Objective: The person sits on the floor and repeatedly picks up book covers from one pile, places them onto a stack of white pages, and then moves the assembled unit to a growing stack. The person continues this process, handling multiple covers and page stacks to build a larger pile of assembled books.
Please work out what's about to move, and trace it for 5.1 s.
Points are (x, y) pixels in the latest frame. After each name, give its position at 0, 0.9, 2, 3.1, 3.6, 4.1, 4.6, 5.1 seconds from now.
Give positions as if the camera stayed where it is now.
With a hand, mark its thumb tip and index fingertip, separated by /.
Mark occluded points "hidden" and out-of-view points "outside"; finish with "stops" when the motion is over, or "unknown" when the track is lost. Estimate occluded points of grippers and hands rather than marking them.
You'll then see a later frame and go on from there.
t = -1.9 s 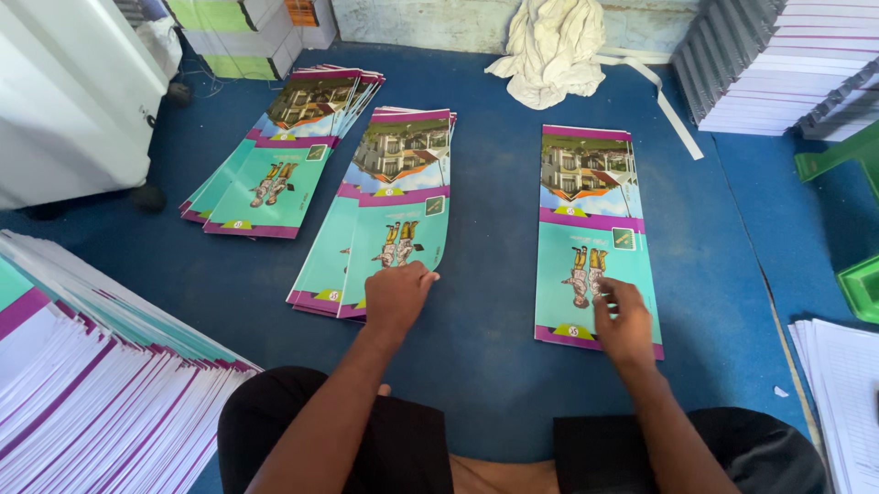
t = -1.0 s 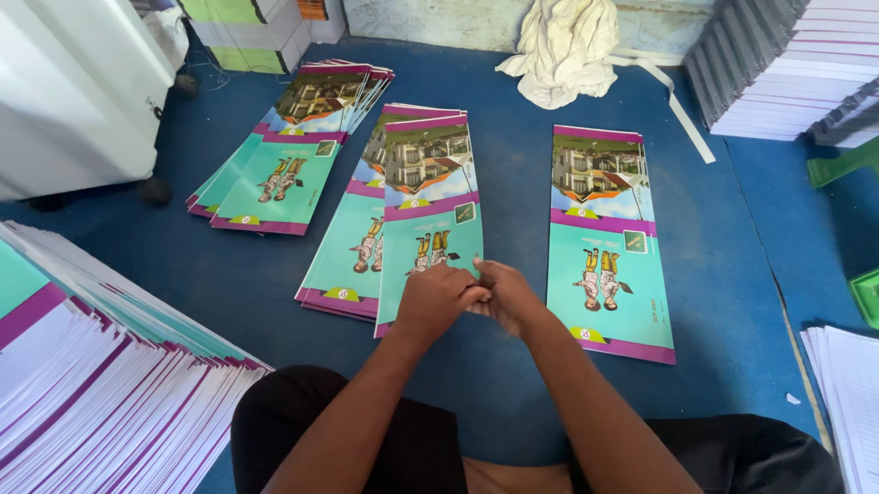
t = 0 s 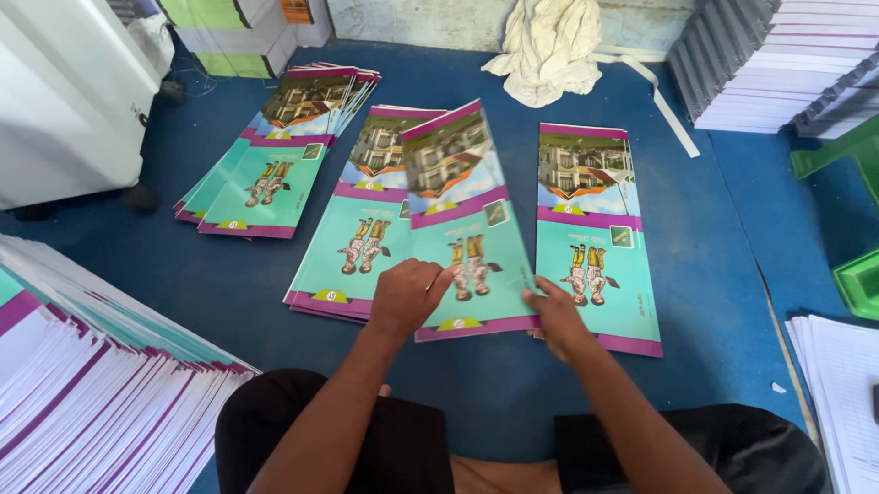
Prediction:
teal and purple book cover: (457, 210) (591, 202) (585, 215) stops
teal and purple book cover: (380, 193) (380, 193) (380, 193) (426, 205) (416, 207) (404, 211) (406, 210) (459, 176)
left hand: (455, 271)/(438, 282) (424, 320)/(393, 278) (412, 317)/(396, 307) (433, 273)/(434, 259) (440, 277)/(438, 269) (446, 287)/(440, 278) (468, 307)/(457, 284) (443, 268)/(440, 272)
right hand: (526, 294)/(531, 281) (636, 298)/(634, 285) (644, 307)/(658, 295) (599, 279)/(611, 263) (493, 253)/(487, 255) (455, 262)/(446, 273) (461, 279)/(450, 272) (512, 269)/(509, 256)

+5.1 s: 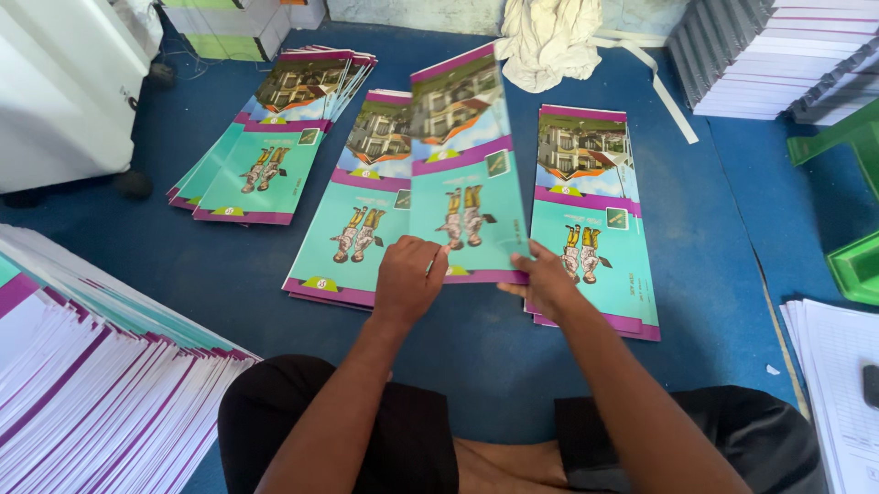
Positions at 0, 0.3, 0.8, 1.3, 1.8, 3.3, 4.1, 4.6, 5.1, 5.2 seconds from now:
teal and purple book cover: (461, 156) (527, 142) (580, 172) (585, 187) (585, 188) (574, 192) stops
teal and purple book cover: (376, 182) (376, 182) (376, 182) (376, 182) (376, 182) (412, 186) (393, 196) (395, 201) (405, 186) (414, 175)
left hand: (445, 251)/(441, 255) (445, 251)/(443, 253) (453, 257)/(447, 255) (414, 279)/(396, 254) (406, 306)/(369, 264) (441, 276)/(434, 267) (450, 276)/(437, 272) (473, 299)/(444, 268) (445, 251)/(430, 245) (443, 249)/(430, 242)
right hand: (513, 253)/(510, 240) (569, 249)/(565, 236) (617, 276)/(611, 266) (624, 284)/(632, 276) (631, 286)/(644, 278) (606, 270)/(611, 260) (485, 224)/(472, 244) (456, 261)/(447, 264) (469, 261)/(464, 247) (475, 258)/(470, 243)

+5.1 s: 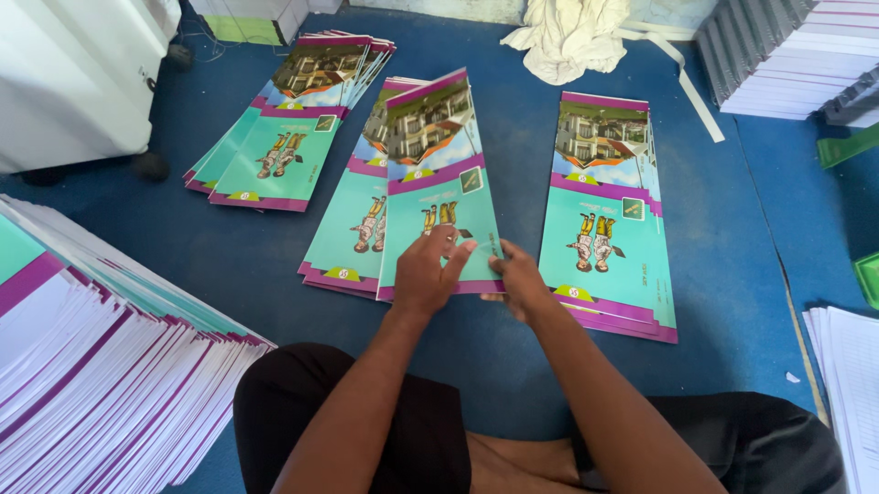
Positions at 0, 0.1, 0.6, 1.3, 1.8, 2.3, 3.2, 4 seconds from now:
teal and purple book cover: (435, 176) (444, 165) (540, 138) (615, 181) (609, 192) stops
teal and purple book cover: (378, 169) (378, 169) (378, 169) (378, 169) (378, 169) (378, 169) (450, 171) (473, 181)
left hand: (471, 244)/(455, 237) (469, 242)/(455, 234) (472, 241)/(455, 223) (450, 256)/(437, 223) (442, 292)/(412, 240) (428, 309)/(400, 259) (449, 282)/(439, 275) (473, 270)/(467, 270)
right hand: (492, 255)/(486, 241) (498, 252)/(492, 238) (583, 254)/(584, 230) (648, 283)/(655, 269) (658, 286)/(670, 275) (664, 288)/(677, 278) (665, 293)/(684, 281) (634, 272)/(647, 255)

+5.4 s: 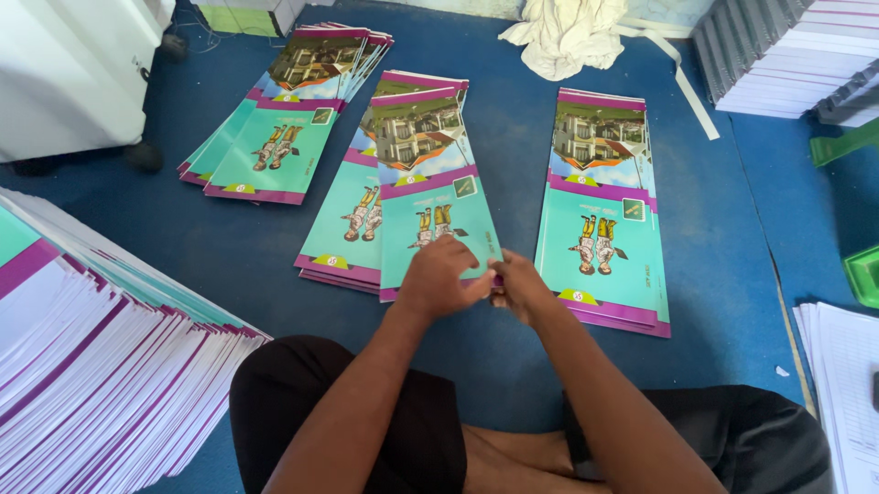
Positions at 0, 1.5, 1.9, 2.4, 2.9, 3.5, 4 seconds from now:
teal and purple book cover: (427, 181) (619, 173) (618, 178) (616, 180) (614, 181) stops
teal and purple book cover: (369, 161) (369, 161) (369, 161) (369, 161) (426, 163) (435, 163) (450, 165)
left hand: (488, 277)/(479, 264) (440, 275)/(421, 227) (426, 291)/(388, 239) (420, 296)/(384, 256) (410, 287)/(400, 275) (431, 260)/(423, 263) (450, 247)/(447, 238)
right hand: (491, 259)/(478, 258) (655, 273)/(650, 262) (654, 278)/(658, 265) (654, 275)/(666, 267) (658, 285)/(670, 276) (661, 286)/(671, 277) (651, 284)/(662, 270)

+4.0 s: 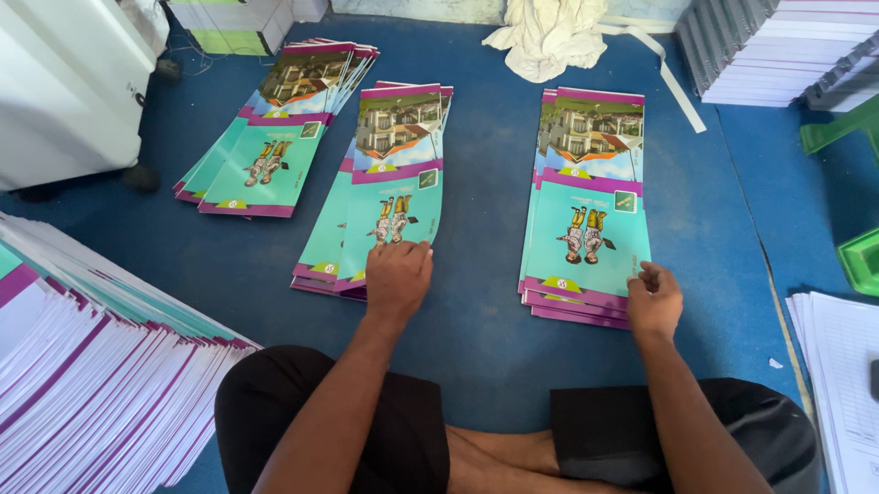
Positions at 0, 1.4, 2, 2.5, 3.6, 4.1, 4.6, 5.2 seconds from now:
teal and purple book cover: (397, 172) (391, 186) (406, 177) (495, 144) (598, 170) (596, 177) (595, 180) (591, 181)
teal and purple book cover: hidden (327, 168) (327, 168) (327, 168) (327, 168) (327, 168) (327, 168) (399, 169)
left hand: (430, 252)/(427, 244) (458, 279)/(451, 269) (454, 259)/(438, 241) (433, 247)/(435, 237) (432, 265)/(427, 247) (420, 302)/(381, 252) (402, 297)/(386, 267) (422, 290)/(413, 278)
right hand: (634, 280)/(645, 266) (462, 241)/(447, 257) (482, 266)/(480, 251) (553, 255)/(551, 237) (645, 280)/(655, 266) (640, 283)/(649, 271) (643, 281)/(660, 271) (648, 279)/(663, 265)

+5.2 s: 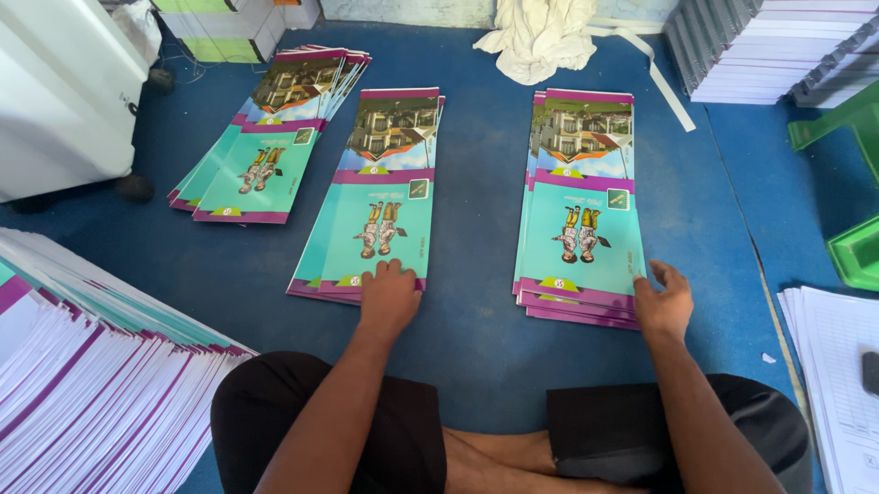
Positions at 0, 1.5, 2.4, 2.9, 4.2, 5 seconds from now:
teal and purple book cover: (385, 176) (336, 191) (405, 160) (518, 153) (579, 181) (579, 182)
teal and purple book cover: hidden (337, 182) (337, 182) (337, 182) (337, 182) (384, 180)
left hand: (416, 293)/(407, 282) (456, 280)/(449, 270) (454, 274)/(441, 270) (455, 277)/(440, 274) (416, 281)/(407, 256) (400, 303)/(385, 289)
right hand: (640, 278)/(655, 263) (455, 252)/(447, 260) (512, 259)/(515, 247) (583, 264)/(582, 251) (625, 284)/(638, 280) (632, 288)/(635, 277)

